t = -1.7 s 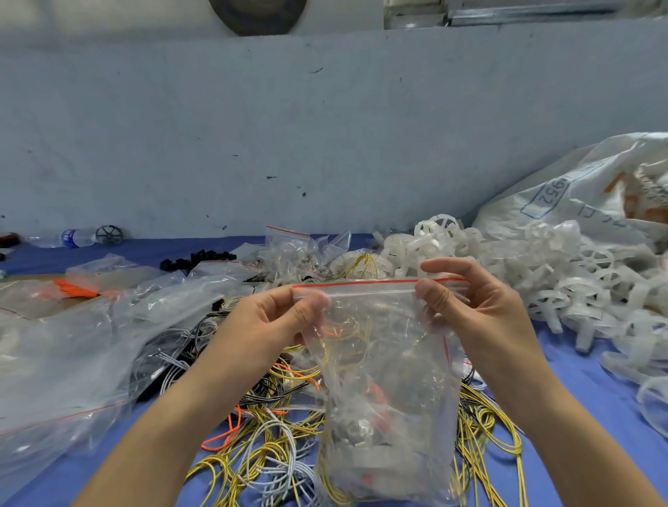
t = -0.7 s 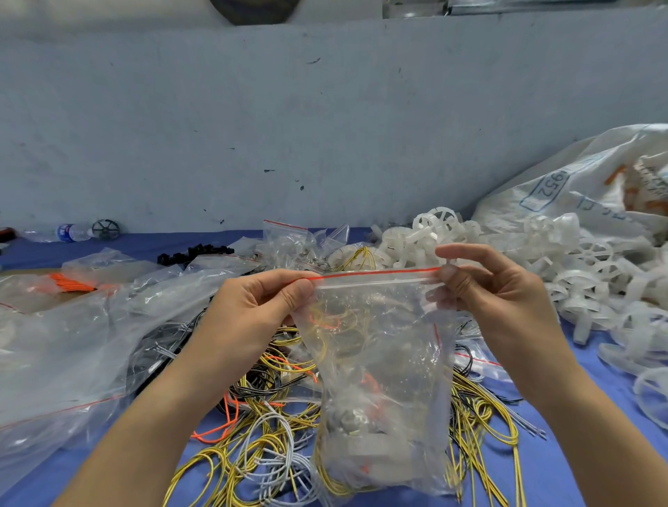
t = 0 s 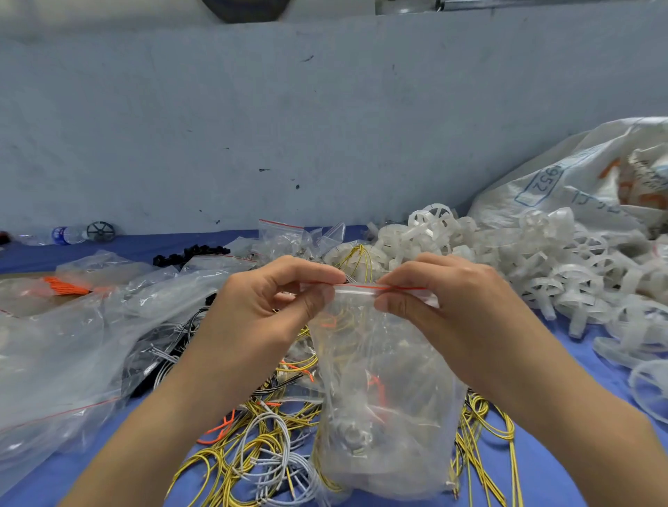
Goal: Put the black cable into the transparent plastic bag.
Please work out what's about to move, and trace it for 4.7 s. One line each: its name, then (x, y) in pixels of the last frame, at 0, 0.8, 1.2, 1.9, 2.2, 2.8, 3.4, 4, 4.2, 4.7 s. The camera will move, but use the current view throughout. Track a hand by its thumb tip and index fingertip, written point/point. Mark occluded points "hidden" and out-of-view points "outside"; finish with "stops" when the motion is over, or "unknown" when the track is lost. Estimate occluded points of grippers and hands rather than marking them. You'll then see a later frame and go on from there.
clear zip bag filled with parts: (384, 389) (382, 386) (371, 382) (373, 378) (379, 375) (388, 371) (407, 369) (419, 356) (475, 326) outside
left hand: (333, 291)/(346, 277) (340, 296)/(347, 301) (343, 285)/(345, 291) (363, 277)/(348, 300) (423, 265)/(397, 298) (438, 262)/(423, 280) (373, 291)/(345, 296) (337, 283)/(308, 298) (382, 243)/(370, 264) outside
right hand: (372, 297)/(368, 294) (393, 286)/(387, 290) (404, 284)/(397, 288) (409, 276)/(404, 275) (422, 271)/(422, 248) (435, 258)/(422, 255) (450, 250)/(444, 256) (477, 242)/(472, 250) (548, 218)/(547, 224) outside

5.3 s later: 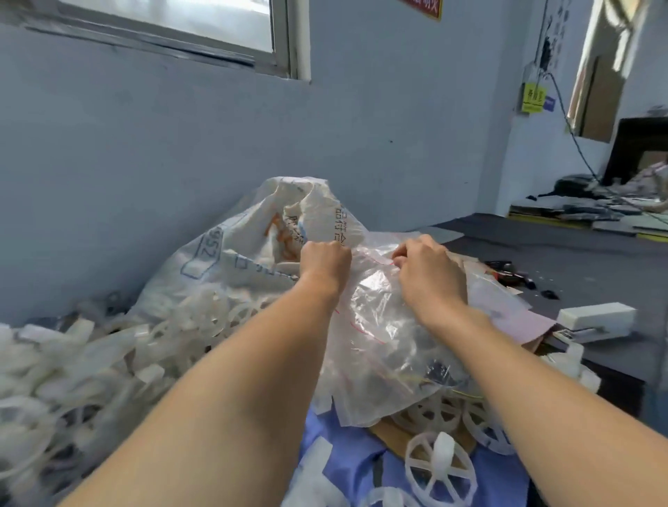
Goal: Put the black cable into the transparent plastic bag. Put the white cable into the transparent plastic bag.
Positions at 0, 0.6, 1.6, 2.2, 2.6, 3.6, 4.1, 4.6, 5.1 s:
left hand: (335, 259)/(338, 261) outside unknown
right hand: (404, 254)/(397, 253) outside unknown

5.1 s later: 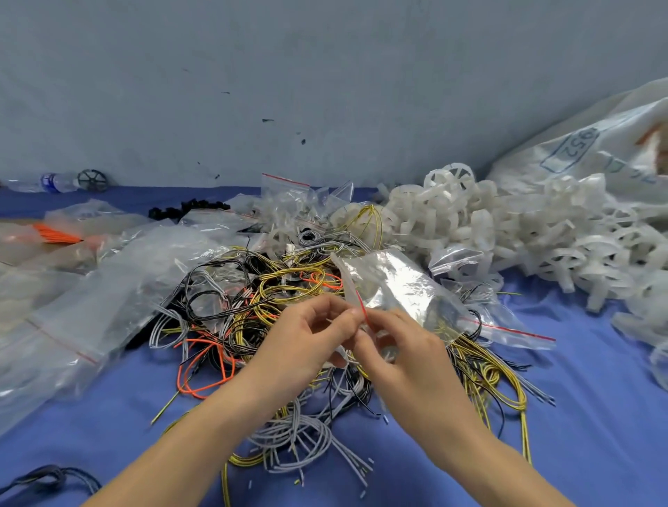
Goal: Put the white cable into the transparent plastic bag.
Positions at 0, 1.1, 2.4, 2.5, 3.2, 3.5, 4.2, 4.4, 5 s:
transparent zip bag with red seal: (399, 298) (401, 300) (422, 342) (414, 342) (423, 365) (430, 362) (509, 326) (548, 350) (534, 361)
coiled white cable: hidden hidden hidden hidden hidden hidden hidden (367, 308) (367, 270)
right hand: (356, 329)/(346, 322) (372, 331)/(359, 334) (317, 377)/(323, 291) (300, 391)/(308, 303) (458, 303)/(460, 327) (478, 292)/(476, 287) (488, 299)/(475, 275) (465, 307)/(457, 276) (437, 300)/(448, 303)

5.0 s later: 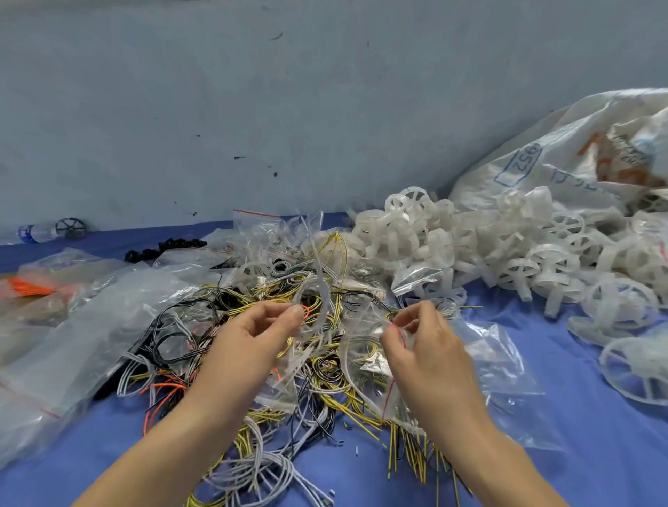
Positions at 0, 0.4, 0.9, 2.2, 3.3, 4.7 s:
transparent zip bag with red seal: (475, 376) (468, 375) (482, 365) (467, 380) (473, 376) (474, 373)
coiled white cable: (313, 303) (374, 402) (405, 386) hidden hidden hidden
coiled yellow cable: (258, 324) (258, 324) (258, 324) (273, 329) (319, 308) hidden
left hand: (301, 311)/(305, 314) (377, 376)/(380, 385) (389, 362)/(399, 380) (294, 304)/(291, 313) (283, 297)/(290, 299) (290, 317)/(293, 315)
right hand: (386, 325)/(396, 327) (365, 333)/(376, 335) (381, 332)/(393, 339) (382, 320)/(380, 325) (386, 318)/(382, 325) (376, 332)/(378, 338)

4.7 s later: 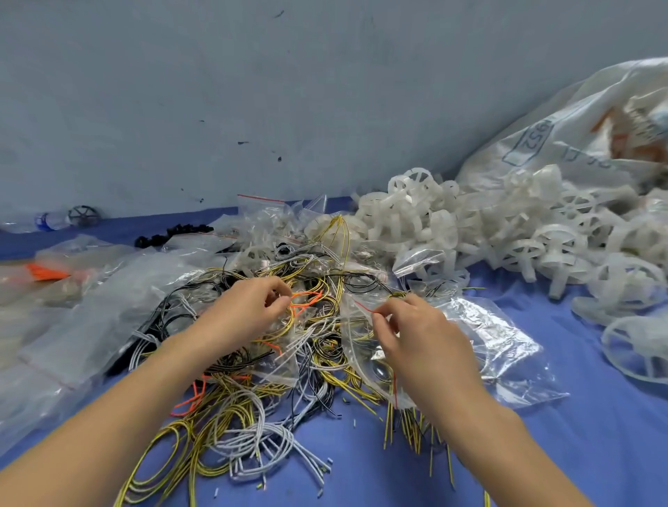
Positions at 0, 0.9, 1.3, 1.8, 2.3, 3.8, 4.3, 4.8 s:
transparent zip bag with red seal: (470, 350) (464, 351) (476, 348) (487, 348) (480, 348) (483, 329) (472, 327) (485, 328)
coiled yellow cable: hidden hidden hidden hidden hidden (486, 337) (494, 333) (500, 329)
small orange cable: (306, 300) (311, 303) (350, 319) hidden hidden hidden hidden hidden
left hand: (291, 297)/(294, 295) (309, 299)/(304, 299) (339, 329)/(332, 327) (400, 336)/(390, 339) (392, 224)/(396, 225) (397, 318)/(410, 320) (380, 245)/(377, 271) (438, 228)/(421, 238)
right hand: (373, 310)/(376, 317) (370, 310)/(371, 316) (386, 299)/(384, 305) (393, 292)/(389, 298) (403, 288)/(397, 299) (366, 298)/(368, 302) (406, 277)/(404, 288) (407, 291)/(408, 302)

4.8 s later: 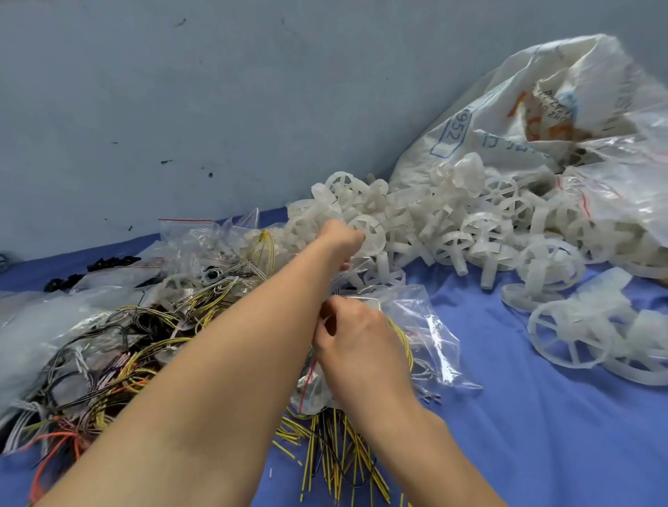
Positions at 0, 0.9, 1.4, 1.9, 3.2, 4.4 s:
transparent zip bag with red seal: (402, 340) (371, 355) (381, 343) (366, 342) (345, 358) (355, 361)
coiled white cable: (423, 374) (402, 387) (407, 388) (402, 400) (397, 398) (391, 402)
coiled yellow cable: (402, 345) (386, 366) (388, 369) (403, 360) (392, 363) (383, 364)
white plastic wheel: (339, 251) (216, 361) (302, 347) (374, 326) (354, 356) (361, 354)
black cable: hidden hidden hidden hidden (163, 336) (276, 375)
left hand: (362, 232)/(348, 243) (186, 325)/(238, 344) (281, 347)/(302, 338) (308, 357)/(314, 322) (148, 332)/(170, 321) (266, 383)/(303, 374)
right hand: (315, 311)/(320, 321) (276, 324)/(281, 337) (261, 324)/(271, 335) (255, 322)/(266, 328) (291, 404)/(254, 362) (277, 343)/(277, 339)

